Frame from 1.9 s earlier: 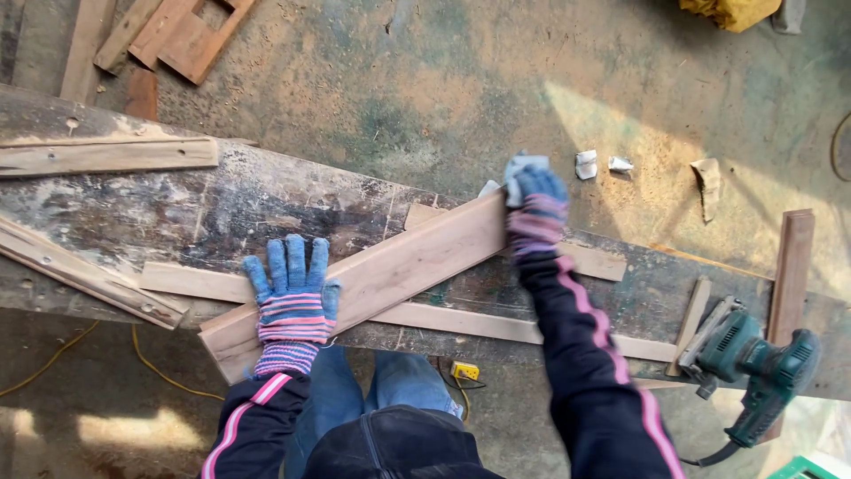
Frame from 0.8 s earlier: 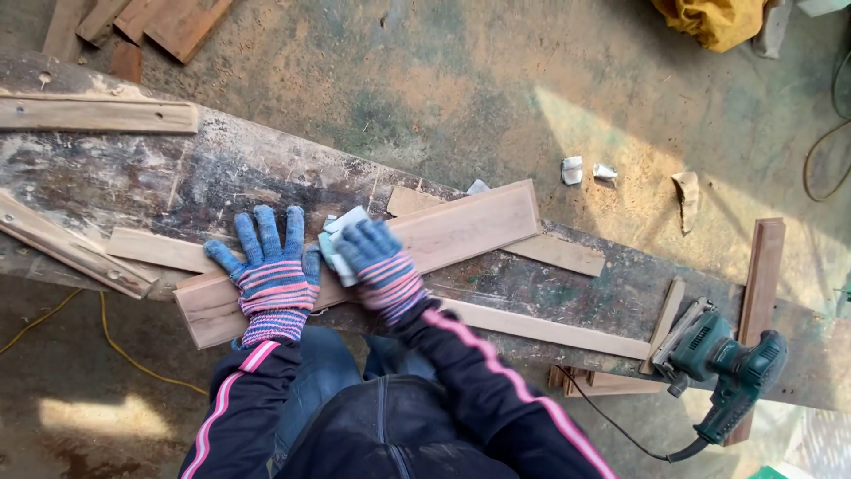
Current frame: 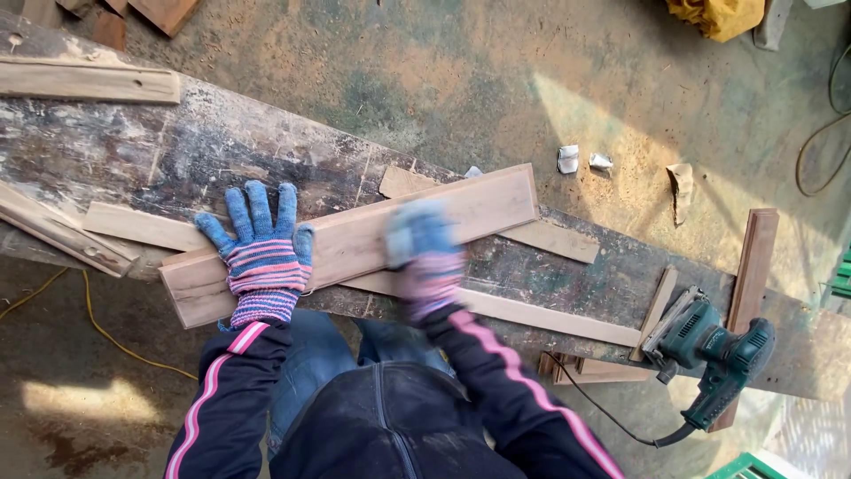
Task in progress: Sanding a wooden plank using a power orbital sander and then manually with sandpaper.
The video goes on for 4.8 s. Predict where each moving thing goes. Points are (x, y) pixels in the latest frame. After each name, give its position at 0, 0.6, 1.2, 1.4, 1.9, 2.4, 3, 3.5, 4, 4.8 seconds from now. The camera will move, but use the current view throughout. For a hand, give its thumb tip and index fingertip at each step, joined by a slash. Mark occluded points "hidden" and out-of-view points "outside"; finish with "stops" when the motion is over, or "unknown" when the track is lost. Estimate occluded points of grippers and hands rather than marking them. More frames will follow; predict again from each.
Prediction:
wide wooden plank: (354, 246) (357, 240) (350, 238) (358, 235) (356, 240) (358, 238) (352, 244) (335, 261) (330, 265) (333, 269)
folded light-blue sandpaper: (410, 226) (372, 254) (515, 181) (339, 230) (350, 229) (367, 217) (477, 191) (487, 217) (461, 219) (365, 245)
left hand: (310, 230)/(284, 184) (311, 229)/(286, 181) (306, 226)/(282, 179) (308, 227)/(288, 182) (312, 227)/(288, 183) (311, 226)/(289, 180) (315, 232)/(293, 188) (270, 239)/(213, 201) (262, 240)/(205, 204) (262, 242)/(201, 208)
right hand: (404, 253)/(405, 221) (422, 263)/(419, 231) (475, 210)/(471, 198) (391, 236)/(397, 205) (374, 248)/(370, 211) (382, 240)/(379, 207) (467, 221)/(461, 191) (491, 231)/(476, 217) (448, 248)/(434, 224) (397, 255)/(370, 239)

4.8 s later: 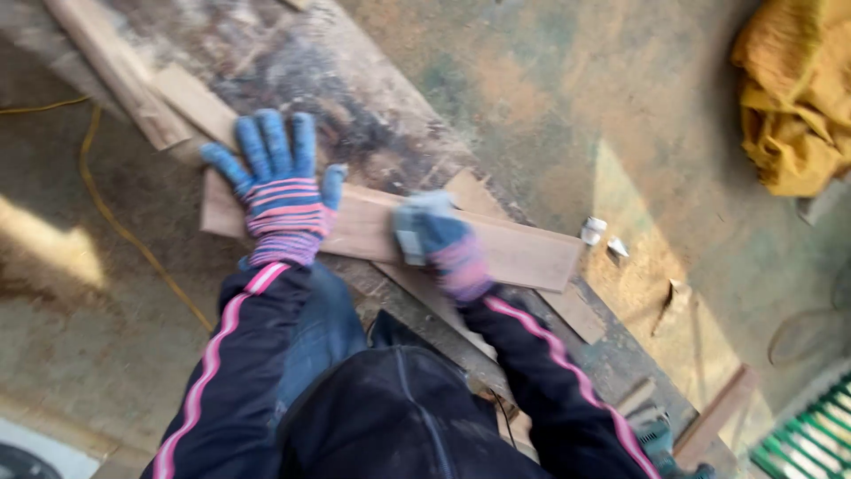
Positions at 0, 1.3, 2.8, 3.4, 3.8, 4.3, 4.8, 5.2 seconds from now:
wide wooden plank: (392, 229) (436, 244) (410, 251) (374, 283) (384, 291) (381, 291) (378, 291) (367, 292)
folded light-blue sandpaper: (419, 221) (325, 211) (411, 250) (367, 283) (262, 260) (251, 257) (258, 252) (356, 276)
left hand: (338, 175)/(300, 117) (290, 242)/(273, 236) (276, 237)/(272, 234) (226, 249)/(227, 259) (234, 264)/(238, 260) (233, 264)/(241, 262) (233, 256)/(247, 262) (228, 255)/(245, 267)
right hand: (443, 242)/(428, 217) (342, 249)/(333, 204) (394, 257)/(391, 237) (364, 298)/(345, 283) (285, 288)/(264, 271) (274, 293)/(255, 269) (284, 288)/(265, 264) (357, 297)/(340, 283)

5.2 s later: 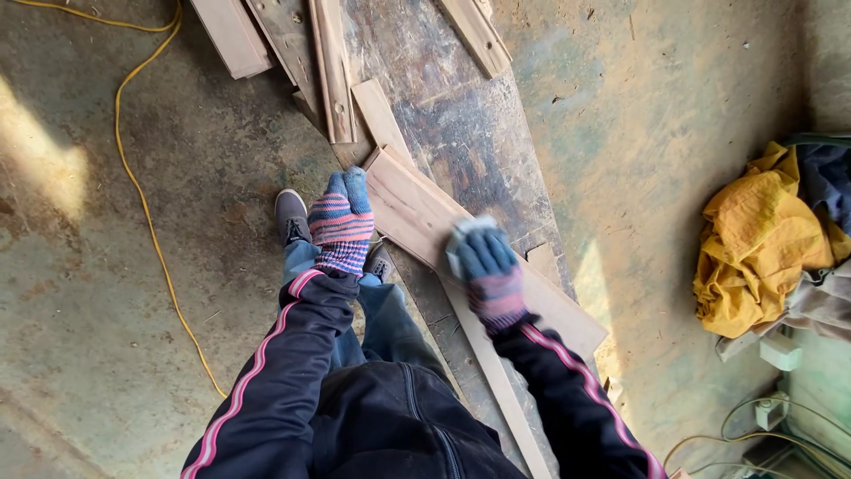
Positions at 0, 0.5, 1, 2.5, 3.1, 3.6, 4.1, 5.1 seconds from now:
wide wooden plank: (473, 257) (478, 256) (483, 246) (506, 231) (496, 215) (493, 208) (482, 204) (502, 237)
folded light-blue sandpaper: (471, 239) (487, 263) (512, 272) (399, 105) (508, 187) (513, 186) (530, 205) (497, 190)
left hand: (357, 170)/(352, 188) (357, 168)/(352, 188) (366, 173)/(359, 164) (388, 171)/(369, 159) (406, 153)/(360, 130) (410, 146)/(362, 120) (406, 139)/(361, 114) (413, 167)/(358, 132)
right hand: (457, 258)/(456, 240) (471, 281)/(468, 257) (488, 272)/(495, 256) (397, 147)/(398, 111) (496, 209)/(514, 182) (507, 218)/(522, 188) (528, 233)/(547, 210) (487, 202)/(492, 177)

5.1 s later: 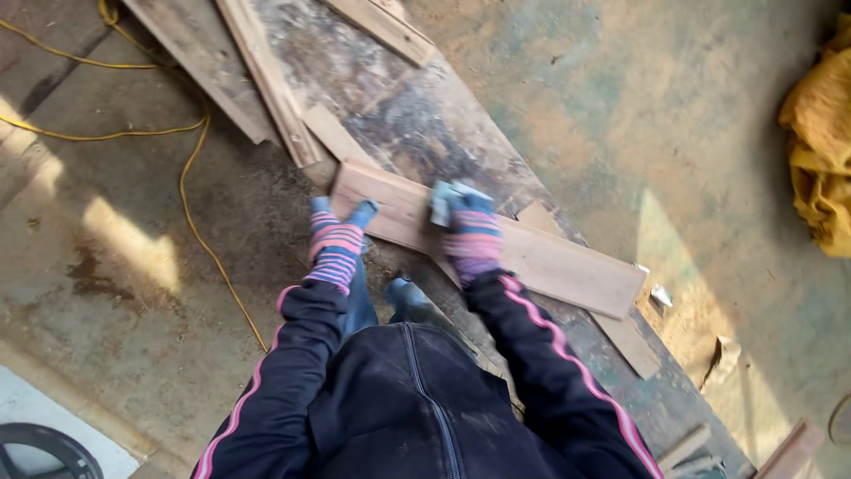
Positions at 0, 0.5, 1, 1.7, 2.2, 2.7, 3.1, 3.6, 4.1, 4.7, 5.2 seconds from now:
wide wooden plank: (484, 242) (485, 280) (476, 269) (469, 236) (452, 231) (452, 231) (448, 225) (446, 226) (444, 229) (454, 249) (461, 263)
folded light-blue sandpaper: (453, 202) (410, 226) (441, 226) (498, 222) (551, 240) (550, 261) (564, 280) (567, 288) (593, 294) (555, 293) (497, 279)
left hand: (376, 206)/(322, 193) (383, 245)/(339, 233) (384, 236)/(342, 232) (366, 198)/(329, 185) (353, 190)/(316, 181) (351, 188)/(317, 176) (347, 186)/(311, 172) (344, 186)/(307, 175) (343, 192)/(306, 176) (359, 212)/(320, 197) (351, 233)/(334, 227)
right hand: (448, 216)/(444, 192) (404, 243)/(398, 214) (432, 245)/(427, 216) (487, 241)/(493, 217) (541, 253)/(553, 232) (537, 274)/(544, 255) (542, 294)/(549, 272) (545, 299)/(552, 280) (570, 305)/(575, 284) (537, 300)/(537, 282) (475, 290)/(476, 270)

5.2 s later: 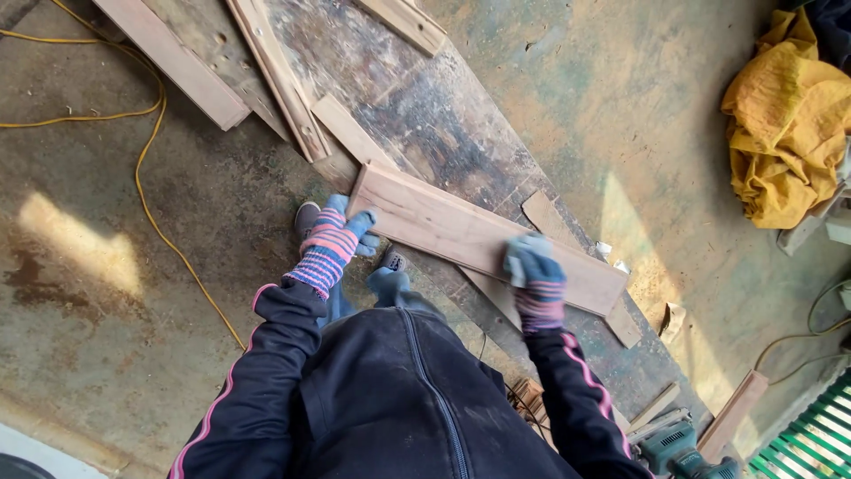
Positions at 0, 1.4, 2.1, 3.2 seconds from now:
wide wooden plank: (487, 241) (513, 241) (531, 215) (559, 224)
folded light-blue sandpaper: (525, 255) (410, 181) (592, 233) (618, 262)
left hand: (375, 213)/(355, 207) (385, 210)/(366, 191) (483, 187)/(504, 144) (514, 193)/(534, 150)
right hand: (502, 267)/(504, 247) (419, 208)/(421, 184) (581, 230)/(593, 221) (623, 262)/(614, 254)

